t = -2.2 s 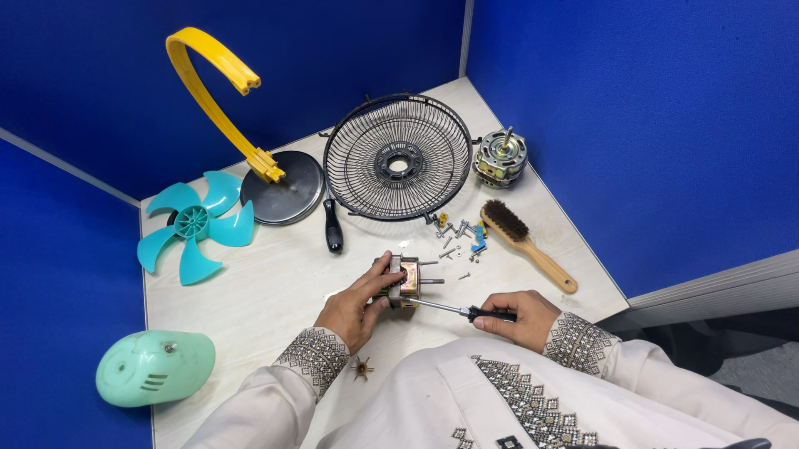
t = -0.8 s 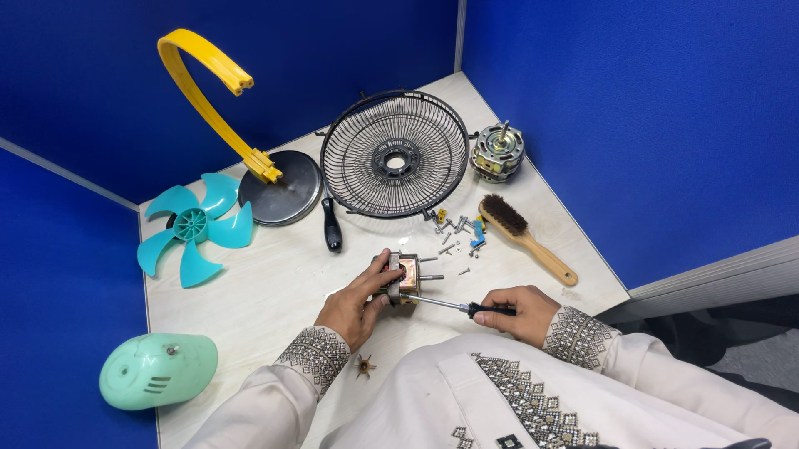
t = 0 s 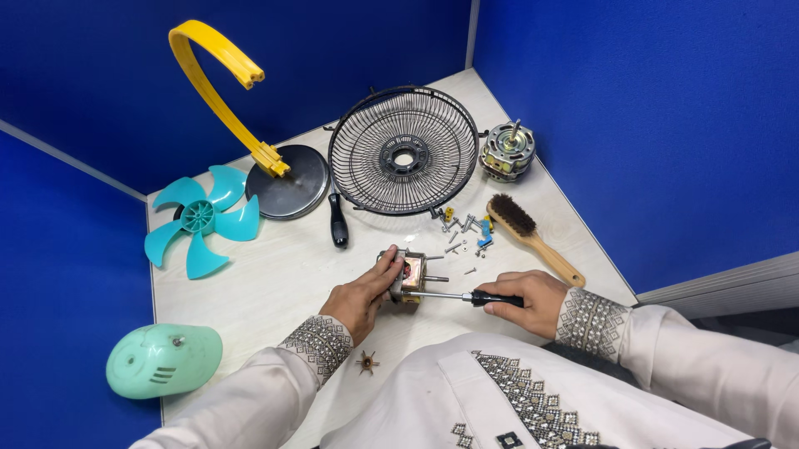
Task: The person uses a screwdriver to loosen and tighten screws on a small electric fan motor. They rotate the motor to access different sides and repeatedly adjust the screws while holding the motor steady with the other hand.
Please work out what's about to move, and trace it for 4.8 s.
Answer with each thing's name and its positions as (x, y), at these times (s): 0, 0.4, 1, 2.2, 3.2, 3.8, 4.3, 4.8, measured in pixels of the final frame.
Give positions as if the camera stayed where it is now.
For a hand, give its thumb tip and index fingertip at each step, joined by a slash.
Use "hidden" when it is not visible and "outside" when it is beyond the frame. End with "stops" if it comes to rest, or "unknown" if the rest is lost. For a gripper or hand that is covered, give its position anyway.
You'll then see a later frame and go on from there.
black-handled screwdriver with steel shaft: (477, 298) (472, 299) (478, 301) (479, 299) (477, 302) (473, 315) (480, 304) (480, 302)
left hand: (383, 296)/(405, 253) (379, 296)/(400, 254) (387, 297)/(399, 256) (400, 308)/(409, 242) (411, 307)/(408, 243) (407, 307)/(410, 242) (385, 303)/(407, 239) (387, 298)/(410, 240)
right hand: (489, 309)/(477, 294) (483, 306)/(477, 310) (491, 317)/(485, 303) (491, 313)/(480, 291) (486, 315)/(477, 296) (481, 325)/(474, 321) (498, 319)/(480, 298) (497, 314)/(479, 292)

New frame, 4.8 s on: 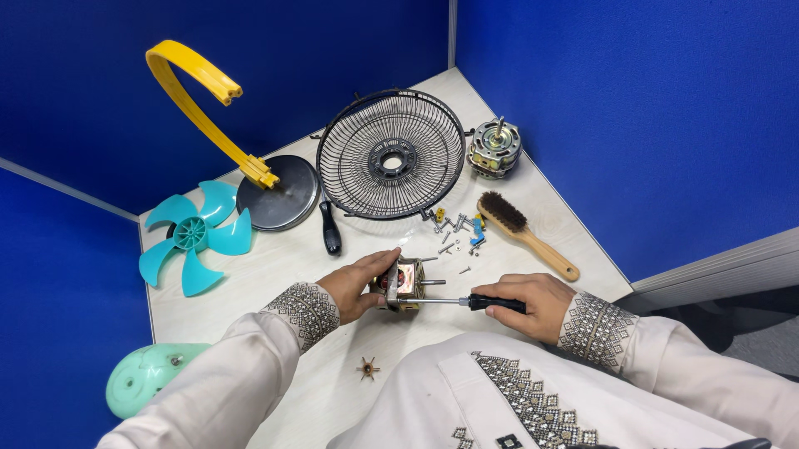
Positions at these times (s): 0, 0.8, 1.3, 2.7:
black-handled screwdriver with steel shaft: (474, 302) (473, 308) (477, 297) (493, 294)
right hand: (491, 313)/(473, 292) (483, 306)/(479, 316) (487, 313)/(489, 302) (486, 314)/(502, 308)

